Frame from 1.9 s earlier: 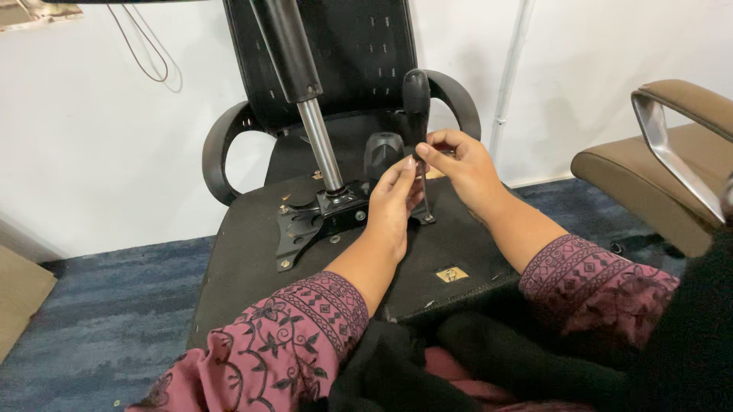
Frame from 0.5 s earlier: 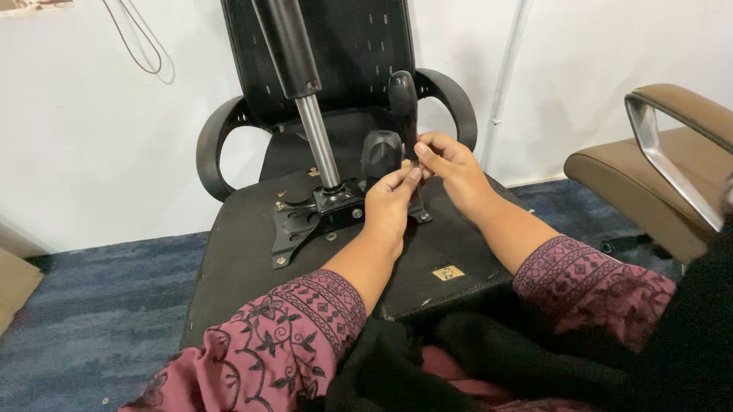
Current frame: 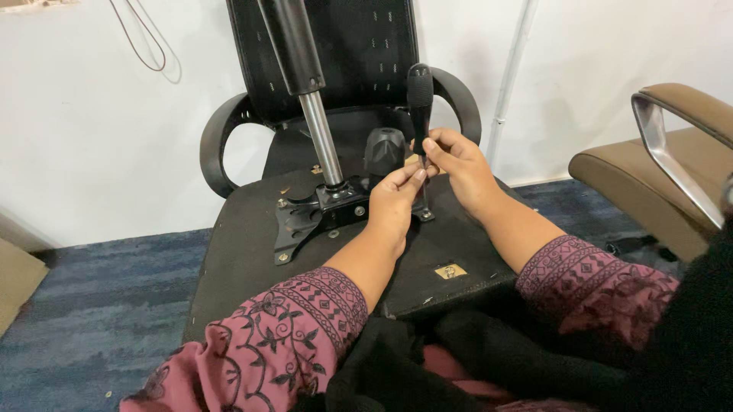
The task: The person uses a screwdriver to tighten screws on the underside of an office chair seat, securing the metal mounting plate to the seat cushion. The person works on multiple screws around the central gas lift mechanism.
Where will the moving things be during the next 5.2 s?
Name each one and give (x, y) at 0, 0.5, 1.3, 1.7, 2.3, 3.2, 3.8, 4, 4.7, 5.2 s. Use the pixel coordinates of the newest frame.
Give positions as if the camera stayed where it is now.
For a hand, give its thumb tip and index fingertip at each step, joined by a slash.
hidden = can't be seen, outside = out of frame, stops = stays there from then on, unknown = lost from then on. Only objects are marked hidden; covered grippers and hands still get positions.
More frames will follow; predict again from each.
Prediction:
right hand: (427, 139)/(417, 146) (430, 136)/(414, 136) (426, 138)/(421, 131) (420, 143)/(421, 135) (422, 147)/(424, 129) (429, 140)/(423, 132) (420, 147)/(424, 136) (429, 138)/(426, 131) stops

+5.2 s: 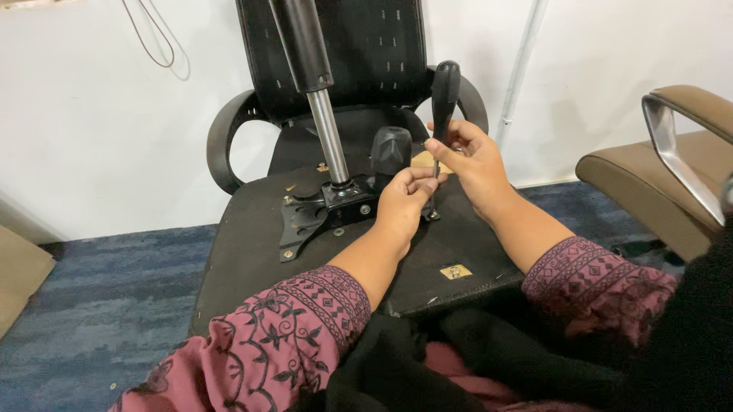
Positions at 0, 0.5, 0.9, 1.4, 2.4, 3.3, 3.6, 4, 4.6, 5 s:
black-handled screwdriver: (442, 120) (437, 121) (437, 122) (436, 120) (414, 129) (407, 130) stops
left hand: (433, 182)/(436, 173) (434, 182)/(436, 173) (438, 182)/(439, 173) (423, 170)/(427, 159) (406, 179)/(413, 175) stops
right hand: (432, 143)/(430, 127) (432, 146)/(433, 131) (429, 144)/(430, 131) (450, 131)/(440, 151) (427, 212)/(429, 207) (432, 190)/(427, 191) (442, 210)/(434, 206) (437, 212)/(439, 208) (437, 213)/(439, 212) (432, 218)/(437, 213)

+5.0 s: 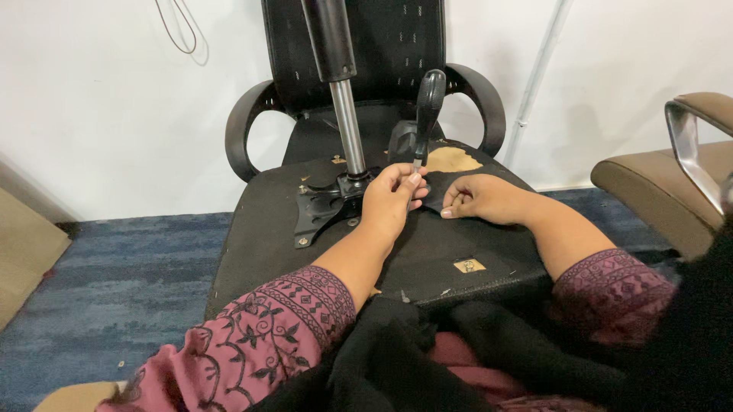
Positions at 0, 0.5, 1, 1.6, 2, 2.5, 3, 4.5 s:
right hand: (445, 217)/(449, 213) (441, 209)/(449, 211) (441, 210)/(449, 210) (446, 217)/(449, 211) (443, 208)/(449, 208) (443, 207)/(449, 206) (448, 197)/(452, 198) (447, 168)/(444, 171)

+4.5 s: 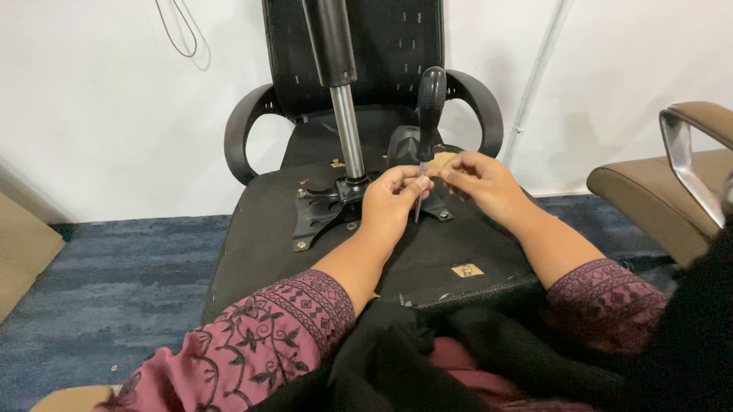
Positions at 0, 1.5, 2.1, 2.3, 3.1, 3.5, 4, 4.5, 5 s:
black-handled screwdriver: (427, 130) (426, 121) (439, 120) (435, 121) (439, 125) stops
left hand: (426, 178)/(430, 171) (438, 180)/(438, 164) (441, 186)/(444, 178) (442, 189)/(446, 179) (443, 189)/(441, 174) (440, 151)/(433, 142) (444, 167)/(437, 147) (447, 164)/(441, 146) (440, 161)/(444, 149)
right hand: (446, 171)/(444, 175) (425, 140)/(427, 135) (450, 128)/(437, 131) (435, 136)/(437, 127) (438, 137)/(431, 129) (443, 144)/(433, 136) (434, 149)/(443, 137) (451, 133)/(432, 129) (449, 131)/(426, 133)

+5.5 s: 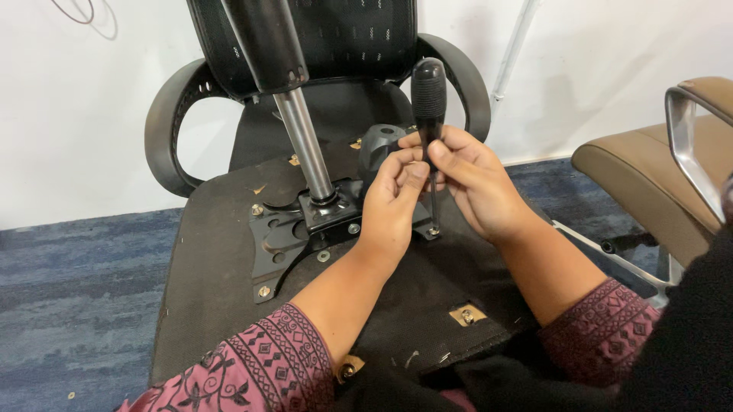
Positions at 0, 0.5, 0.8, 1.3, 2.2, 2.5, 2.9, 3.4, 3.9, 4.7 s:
black-handled screwdriver: (429, 133) (437, 129) (445, 129) (432, 133) (432, 134) (428, 134) (428, 133) (438, 133) (436, 136) (422, 135)
left hand: (421, 164)/(431, 152) (429, 171)/(431, 154) (426, 169)/(435, 159) (430, 169)/(442, 152) (438, 178)/(434, 154) (429, 170)/(437, 148) (435, 171)/(431, 153) (422, 167)/(433, 156) (428, 169)/(433, 156) (419, 172)/(433, 161)
right hand: (434, 143)/(408, 141) (435, 144)/(425, 136) (449, 135)/(415, 138) (445, 140)/(413, 143) (436, 143)/(430, 144) (445, 138)/(419, 141) (435, 146)/(426, 141) (428, 150)/(420, 142) (438, 147)/(426, 139) (437, 146)/(419, 129)

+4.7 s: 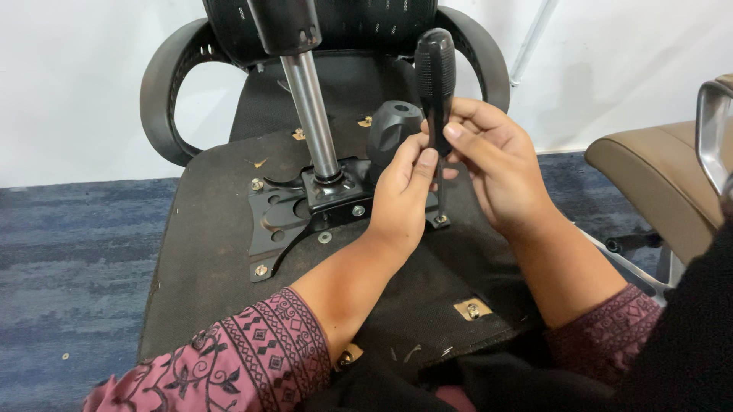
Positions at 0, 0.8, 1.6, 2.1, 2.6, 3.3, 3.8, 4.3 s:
left hand: (431, 153)/(446, 143) (428, 141)/(449, 130) (438, 150)/(441, 150) (434, 147)/(442, 133) (422, 138)/(440, 145) (441, 153)/(448, 133) (446, 155)/(446, 128) (439, 155)/(446, 140)
right hand: (454, 125)/(436, 106) (450, 130)/(422, 119) (446, 129)/(447, 117) (454, 119)/(441, 117) (453, 118)/(436, 117) (459, 117)/(432, 103) (447, 126)/(434, 118) (468, 114)/(439, 105)

